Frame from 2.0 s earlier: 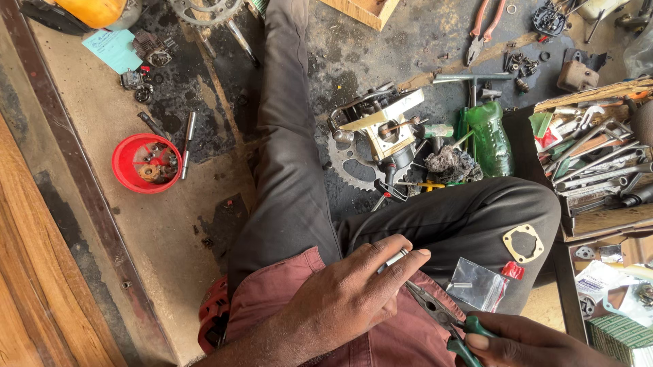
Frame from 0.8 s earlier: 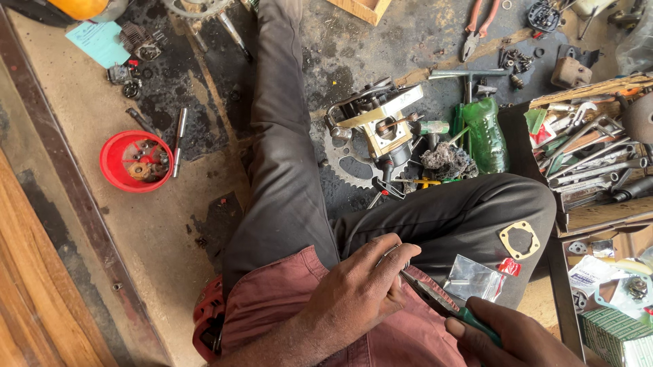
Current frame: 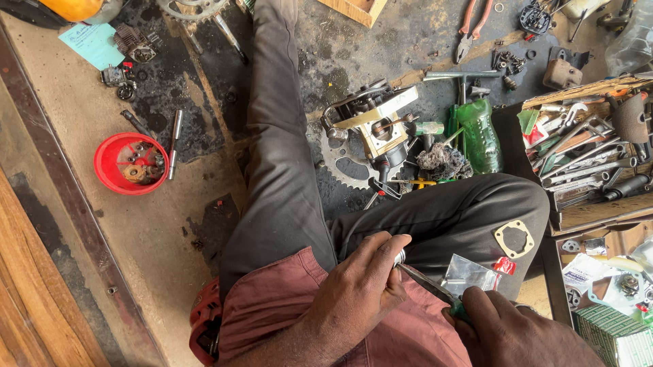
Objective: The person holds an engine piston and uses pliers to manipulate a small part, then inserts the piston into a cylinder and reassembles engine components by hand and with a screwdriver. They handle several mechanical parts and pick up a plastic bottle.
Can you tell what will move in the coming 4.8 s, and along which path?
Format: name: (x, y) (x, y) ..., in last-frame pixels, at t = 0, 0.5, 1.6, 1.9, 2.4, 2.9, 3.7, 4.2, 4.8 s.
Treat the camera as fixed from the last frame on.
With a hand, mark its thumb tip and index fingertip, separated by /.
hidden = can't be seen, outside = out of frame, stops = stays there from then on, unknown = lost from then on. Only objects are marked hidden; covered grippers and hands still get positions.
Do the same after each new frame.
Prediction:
small silver engine piston: (398, 258) (396, 254) (384, 268) (385, 270) (387, 275) (383, 270) (382, 282) (389, 284) (389, 274)
green-handled needle-nose pliers: (443, 296) (445, 292) (451, 300) (450, 304) (451, 302) (456, 313) (444, 329) (442, 335) (456, 328)
left hand: (395, 270)/(401, 233) (395, 272)/(397, 228) (395, 291)/(399, 260) (391, 290)/(394, 271) (382, 257)/(385, 287) (377, 247)/(414, 275) (370, 254)/(402, 290) (377, 273)/(408, 290) (387, 281)/(401, 275)
right hand: (461, 321)/(481, 316) (462, 316)/(486, 317) (470, 326)/(485, 314) (471, 334)/(495, 327) (482, 334)/(497, 321) (472, 320)/(477, 339) (465, 340)/(446, 342) (484, 357)/(460, 345) (470, 353)/(477, 333)

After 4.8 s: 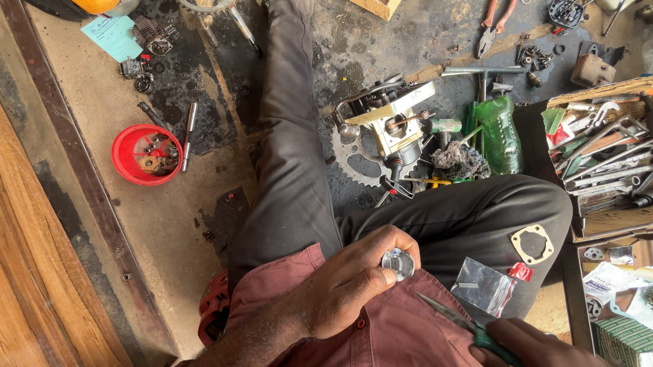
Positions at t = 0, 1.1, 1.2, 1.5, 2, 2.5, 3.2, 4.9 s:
small silver engine piston: (397, 265) (425, 293) (423, 293) (426, 294) (412, 284) (403, 295) (373, 272) (325, 245)
green-handled needle-nose pliers: (467, 327) (451, 326) (450, 326) stops
left hand: (395, 271)/(409, 267) (430, 304)/(433, 268) (432, 303)/(431, 265) (432, 303)/(432, 274) (368, 272)/(398, 231) (391, 252)/(426, 251) (369, 241)/(397, 251) (347, 222)/(353, 204)
right hand: (481, 353)/(489, 333) (448, 304)/(434, 266) (448, 303)/(434, 266) (449, 303)/(434, 266) (417, 298)/(435, 258) (411, 304)/(430, 259) (440, 305)/(465, 252) (495, 223)/(495, 221)

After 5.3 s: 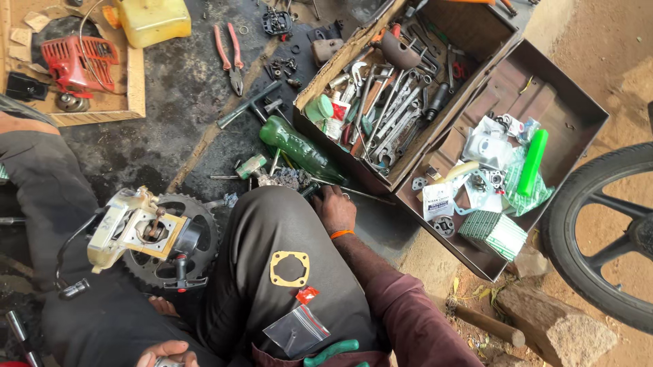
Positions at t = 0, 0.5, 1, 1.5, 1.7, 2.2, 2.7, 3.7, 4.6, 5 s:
small silver engine piston: (168, 363) (181, 363) (153, 366) outside outside outside outside outside outside outside
left hand: (208, 323)/(229, 324) (160, 344)/(195, 340) (129, 348)/(170, 340) (116, 356)/(156, 346) (122, 352)/(162, 343) outside/(137, 361) outside outside outside outside
right hand: (313, 198)/(323, 191) (311, 191)/(319, 188) (377, 212)/(381, 203) (339, 228)/(329, 227) (355, 273)/(354, 258) (409, 286)/(398, 270) (410, 229)/(408, 217) outside outside outside

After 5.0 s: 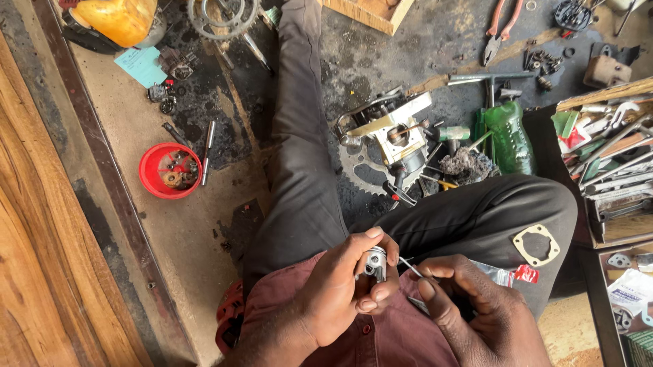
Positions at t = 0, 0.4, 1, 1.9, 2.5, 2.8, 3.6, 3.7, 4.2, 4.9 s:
small silver engine piston: (374, 263) (374, 274) (373, 291) (364, 267) (366, 264) (368, 265) (368, 260) (368, 260) (370, 274) (364, 270)
small green screwdriver: (420, 276) (427, 293) (393, 293) (395, 290) (396, 287) (399, 286) (433, 296) (431, 294) (403, 296) (474, 270)
left hand: (374, 231)/(389, 262) (379, 241)/(395, 274) (384, 261)/(385, 293) (390, 261)/(392, 270) (389, 251)/(389, 270) (389, 251)/(390, 275) (389, 251)/(386, 255) (390, 252)/(385, 254) (389, 267)/(387, 261) (383, 261)/(384, 264)
right hand: (425, 294)/(417, 280) (415, 306)/(411, 281) (425, 327)/(404, 283) (430, 335)/(414, 298) (421, 312)/(408, 283) (428, 312)/(412, 276) (420, 307)/(415, 284) (421, 306)/(413, 280) (415, 317)/(392, 291) (403, 320)/(393, 283)

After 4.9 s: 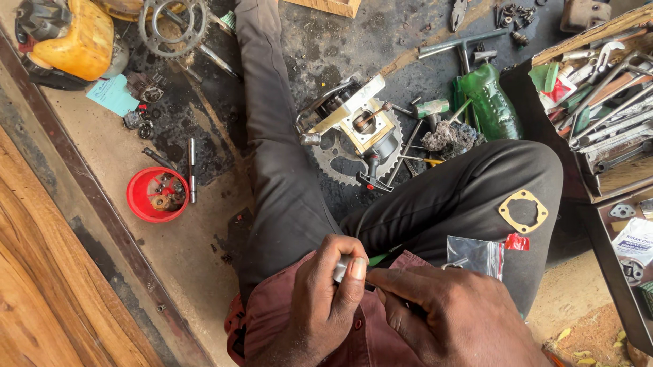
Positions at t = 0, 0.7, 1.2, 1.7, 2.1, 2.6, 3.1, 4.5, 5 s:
small silver engine piston: (344, 270) (350, 271) (352, 261) (355, 259) (360, 275) (322, 261) (307, 266) (340, 257) (330, 242)
green-handled needle-nose pliers: (454, 309) (454, 309) (454, 309) (454, 309) (452, 312) (428, 305) (389, 315) (391, 284) (395, 273)
small green screwdriver: (455, 253) (531, 215) (512, 250) (500, 268) stops
left hand: (361, 259)/(363, 261) (348, 243)/(357, 260) (353, 235)/(367, 256) (356, 234)/(368, 255) (363, 249)/(373, 266) (340, 252)/(337, 251) (321, 256)/(326, 249) (334, 228)/(342, 250) (343, 231)/(350, 237)
right hand: (390, 314)/(378, 278) (533, 230)/(530, 233) (501, 254)/(519, 253) (548, 260)/(517, 256) (468, 332)/(466, 284) (466, 335)/(438, 319) (437, 336)/(403, 317) (436, 311)/(416, 266) (431, 298)/(413, 262)

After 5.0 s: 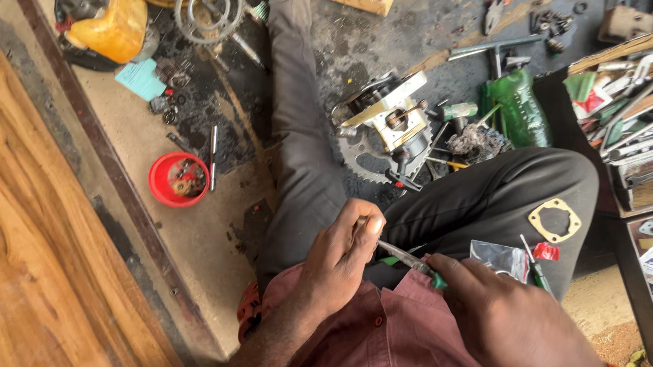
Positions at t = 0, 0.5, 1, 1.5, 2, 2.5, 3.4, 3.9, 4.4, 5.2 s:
small silver engine piston: (360, 230) (376, 244) (375, 249) (382, 242) (386, 237) (388, 250) (388, 243) (391, 231) (407, 256) (416, 275)
green-handled needle-nose pliers: (420, 267) (423, 267) (429, 278) (440, 275) (453, 282) (457, 286) (490, 279) (494, 325) (457, 306) (457, 306)
left hand: (375, 220)/(380, 227) (379, 215)/(368, 255) (371, 232)/(385, 234) (377, 229)/(395, 232) (384, 249)/(397, 214) (385, 232)/(398, 240) (369, 220)/(403, 235) (368, 204)/(407, 228) (376, 227)/(426, 240) (398, 239)/(438, 250)
right hand: (455, 295)/(438, 258) (464, 298)/(442, 257) (466, 308)/(448, 268) (470, 309)/(455, 268) (461, 300)/(453, 295) (465, 311)/(454, 291) (517, 315)/(515, 284) (503, 349)/(513, 335) (407, 289)/(442, 216) (406, 293)/(424, 252)

